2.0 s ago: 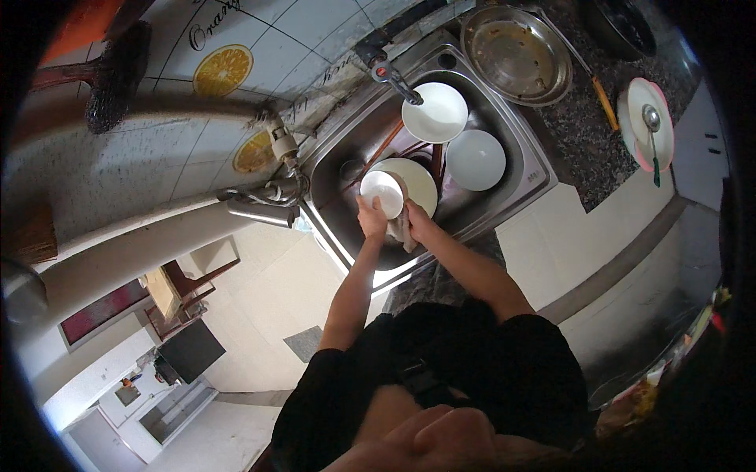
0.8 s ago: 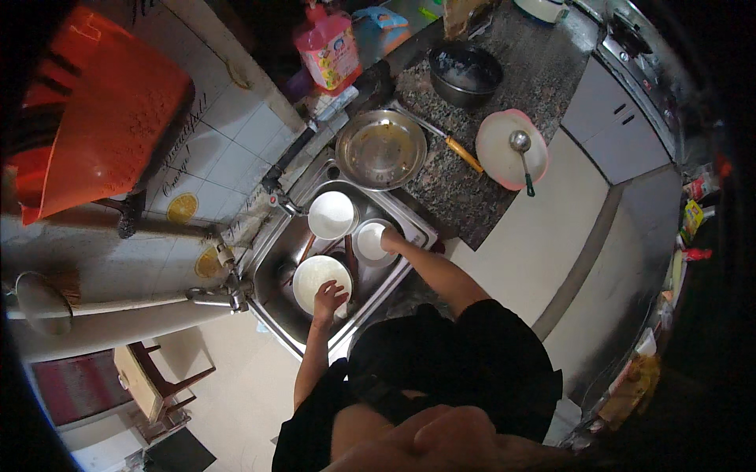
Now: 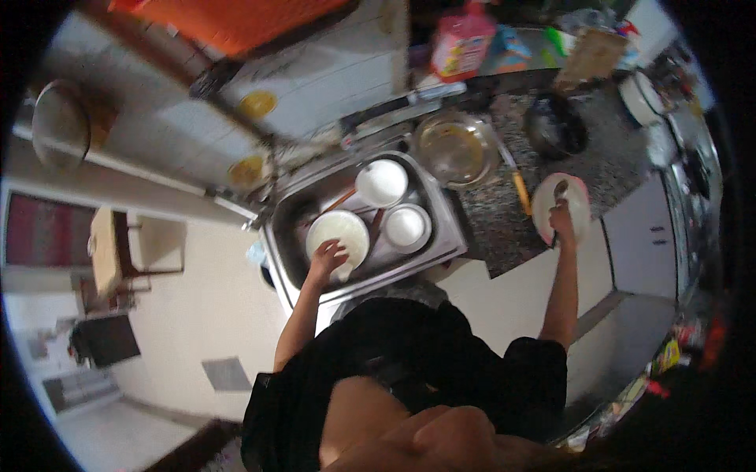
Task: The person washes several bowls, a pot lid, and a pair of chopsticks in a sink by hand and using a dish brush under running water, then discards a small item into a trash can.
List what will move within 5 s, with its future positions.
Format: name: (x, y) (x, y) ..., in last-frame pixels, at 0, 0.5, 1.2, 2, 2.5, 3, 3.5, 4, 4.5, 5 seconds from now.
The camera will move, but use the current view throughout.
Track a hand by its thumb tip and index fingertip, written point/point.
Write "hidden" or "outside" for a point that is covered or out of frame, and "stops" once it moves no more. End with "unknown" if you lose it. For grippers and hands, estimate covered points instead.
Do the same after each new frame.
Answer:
pale dishcloth: (343, 271) (344, 254) (345, 227) (335, 265) (348, 239) (335, 236) (350, 231) (327, 243) (354, 230) (328, 240)
steel ladle with green handle: (559, 206) (335, 250) (322, 252) (326, 244) (333, 252) (332, 249) (328, 253) (321, 257) (330, 257) (320, 256)
left hand: (335, 245)/(339, 241) (335, 260)/(338, 258) (320, 268)/(315, 275) (327, 266)/(323, 272) (334, 253)/(337, 260) (332, 252)/(331, 266) (326, 261)/(331, 262) (320, 259)/(319, 266) (323, 265)/(323, 273) (316, 260)/(317, 265)
right hand: (547, 210)/(552, 199) (328, 261)/(328, 260) (341, 237)/(341, 223) (327, 254)/(330, 251) (348, 245)/(350, 237) (327, 252)/(327, 248) (345, 234)/(350, 226) (328, 251)/(328, 235) (348, 228)/(357, 221) (321, 249)/(334, 235)

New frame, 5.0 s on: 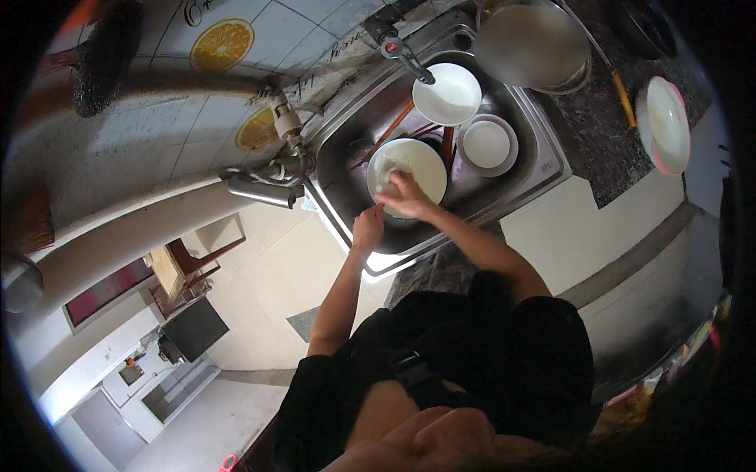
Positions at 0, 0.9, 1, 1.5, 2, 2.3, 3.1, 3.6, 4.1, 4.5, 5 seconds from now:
pale dishcloth: (386, 181) (397, 183) (388, 187) (408, 159) (388, 194) (382, 199) (397, 181) (395, 175) (389, 188) (404, 193) (404, 193)
steel ladle with green handle: (382, 204) (387, 199) (386, 202) (376, 207) (383, 213) (396, 198) (386, 208) (391, 204) (380, 197) (426, 176) (480, 153)
left hand: (378, 209)/(380, 213) (388, 203)/(389, 214) (388, 203)/(390, 215) (374, 208)/(379, 223) (387, 222)/(388, 219) (396, 224)/(398, 217) (382, 229)/(378, 239) (391, 234)/(384, 247) (386, 233)/(381, 228) (423, 213)/(427, 214) (477, 154)/(492, 168)
right hand: (381, 196)/(393, 173) (405, 166)/(396, 168) (393, 170)/(391, 174) (404, 163)/(410, 162) (386, 210)/(387, 197) (378, 197)/(386, 194) (394, 191)/(380, 184) (390, 179)/(398, 164) (386, 189)/(393, 179) (444, 168)/(450, 145) (631, 111)/(646, 103)

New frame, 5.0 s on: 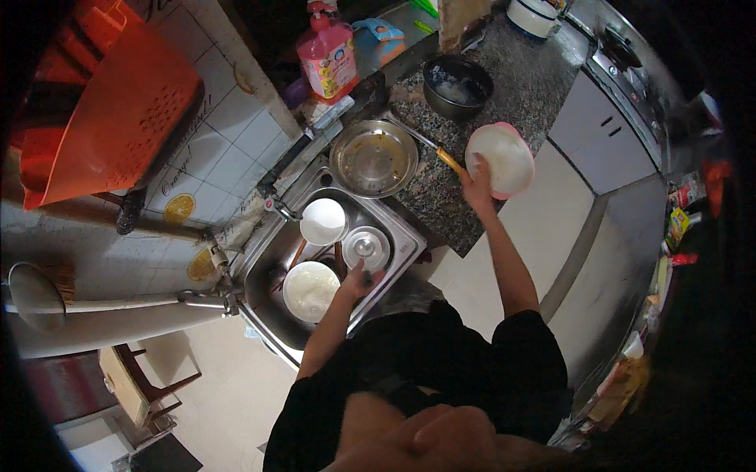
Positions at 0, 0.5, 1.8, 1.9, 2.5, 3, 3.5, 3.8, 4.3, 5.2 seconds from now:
pale dishcloth: (310, 301) (310, 301) (317, 296) (318, 295) (292, 307) (311, 293) (324, 295) (302, 302) (326, 282) (277, 302)
steel ladle with green handle: (364, 257) (376, 250) (376, 240) stops
large white bowl with pink rim: (500, 160) (502, 163) (282, 313) (282, 313) (299, 294) (297, 291) (289, 294) (293, 292) (290, 297) (297, 309)
left hand: (361, 258)/(377, 265) (370, 258)/(371, 257) (274, 336)/(258, 324) (274, 336)/(258, 324) (283, 301)/(271, 300) (284, 300)/(269, 298) (291, 304)/(264, 299) (294, 301)/(268, 295) (283, 302)/(263, 297) (275, 311)/(276, 310)
right hand: (461, 172)/(473, 157) (517, 184)/(529, 187) (318, 300)/(316, 293) (320, 305)/(317, 297) (286, 303)/(286, 299) (317, 300)/(310, 294) (324, 287)/(318, 279) (310, 310)/(300, 301) (329, 291)/(325, 285) (282, 300)/(285, 295)

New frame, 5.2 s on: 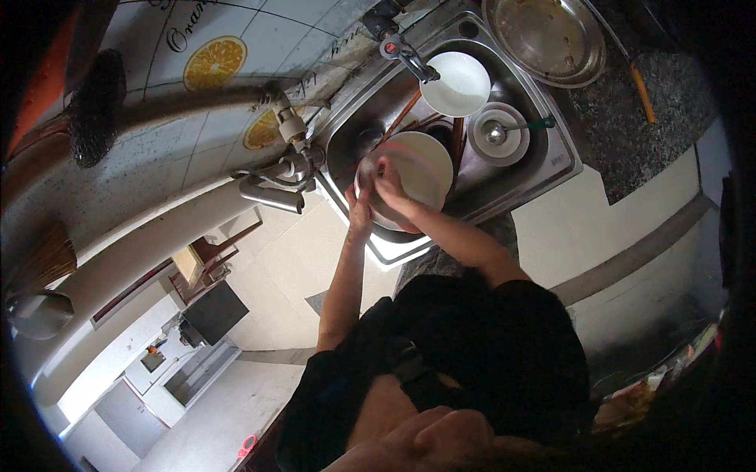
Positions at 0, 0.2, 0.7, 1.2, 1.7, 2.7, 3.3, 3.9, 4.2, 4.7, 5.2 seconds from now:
pale dishcloth: (367, 175) (411, 149) (411, 185) (382, 206) (421, 162) (403, 190) (421, 174) (367, 185) (391, 194) (410, 172) hidden
large white bowl with pink rim: (393, 189) (398, 183) (399, 187) (393, 184) (380, 198) (384, 202) (374, 205) (381, 206) stops
left hand: (363, 187)/(364, 181) (368, 182)/(366, 178) (362, 182)/(356, 173) (383, 212)/(358, 200) (363, 213)/(339, 196) (364, 210)/(349, 194) (354, 220)/(335, 203) (363, 222)/(341, 199) (363, 215)/(343, 196) (354, 214)/(343, 195) (348, 202)/(345, 183)
right hand: (373, 171)/(378, 163) (398, 139)/(409, 137) (423, 204)/(415, 195) (386, 214)/(377, 206) (422, 170)/(416, 160) (399, 196)/(399, 192) (419, 178)/(413, 169) (357, 188)/(356, 174) (392, 197)/(386, 189) (413, 196)/(400, 189) (407, 182)/(407, 167)

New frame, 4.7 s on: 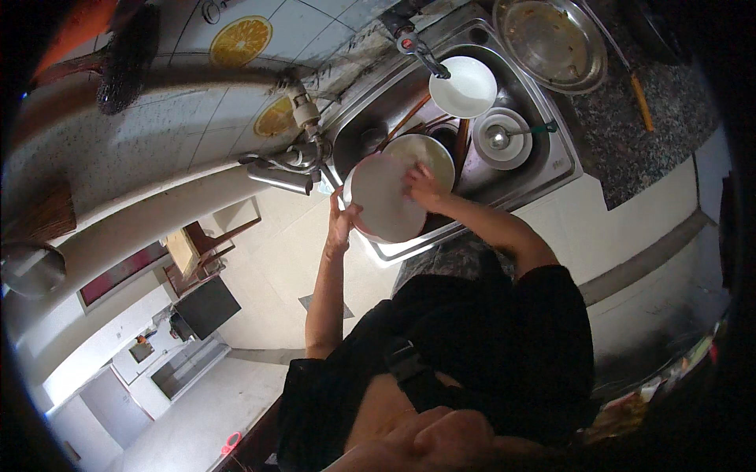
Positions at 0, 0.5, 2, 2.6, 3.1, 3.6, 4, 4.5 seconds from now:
pale dishcloth: (413, 172) hidden (353, 179) (354, 155) (409, 142) hidden hidden hidden
large white bowl with pink rim: (385, 198) (385, 200) (386, 183) (390, 190) (391, 193) (380, 197) (395, 185) (411, 165)
left hand: (357, 208)/(347, 190) (352, 196)/(349, 179) (351, 192)/(343, 180) (373, 208)/(349, 184) (367, 210)/(348, 186) (351, 219)/(338, 189) (354, 199)/(363, 186) (423, 222)/(418, 206)
right hand: (415, 196)/(403, 188) (409, 182)/(410, 168) (355, 192)/(347, 177) (358, 175)/(356, 162) (408, 140)/(416, 144) (429, 156)/(437, 140) (442, 198)/(427, 166) (440, 175)/(450, 144)

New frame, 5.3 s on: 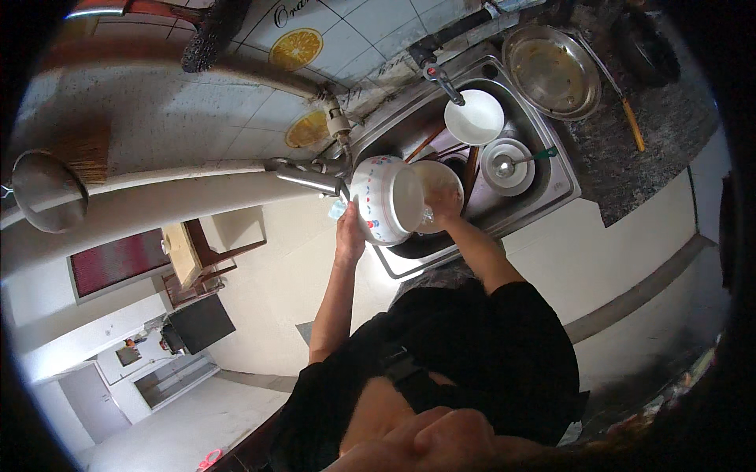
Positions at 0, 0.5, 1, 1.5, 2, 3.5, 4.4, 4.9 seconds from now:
pale dishcloth: (430, 214) (411, 177) (436, 179) (437, 193) (439, 209) (439, 209) (439, 199) (404, 238)
large white bowl with pink rim: (386, 201) (396, 185) (403, 192) (416, 196) (530, 181) (596, 113) stops
round stainless steel dish: (552, 72) (552, 72) (552, 72) (552, 72) (552, 72) (378, 235) (384, 220) (395, 204)
left hand: (348, 202)/(368, 202) (371, 185)/(386, 189) (369, 188)/(383, 191) (415, 238)/(414, 227) (485, 190)/(478, 165) (374, 261)/(367, 250) (372, 245)/(366, 243) (372, 224)/(370, 223)
right hand: (430, 200)/(437, 192) (410, 214)/(403, 201) (432, 168)/(422, 171) (460, 176)/(448, 177) (561, 222)/(568, 184) (616, 151)/(618, 138) (443, 209)/(444, 197) (404, 239)/(401, 230)

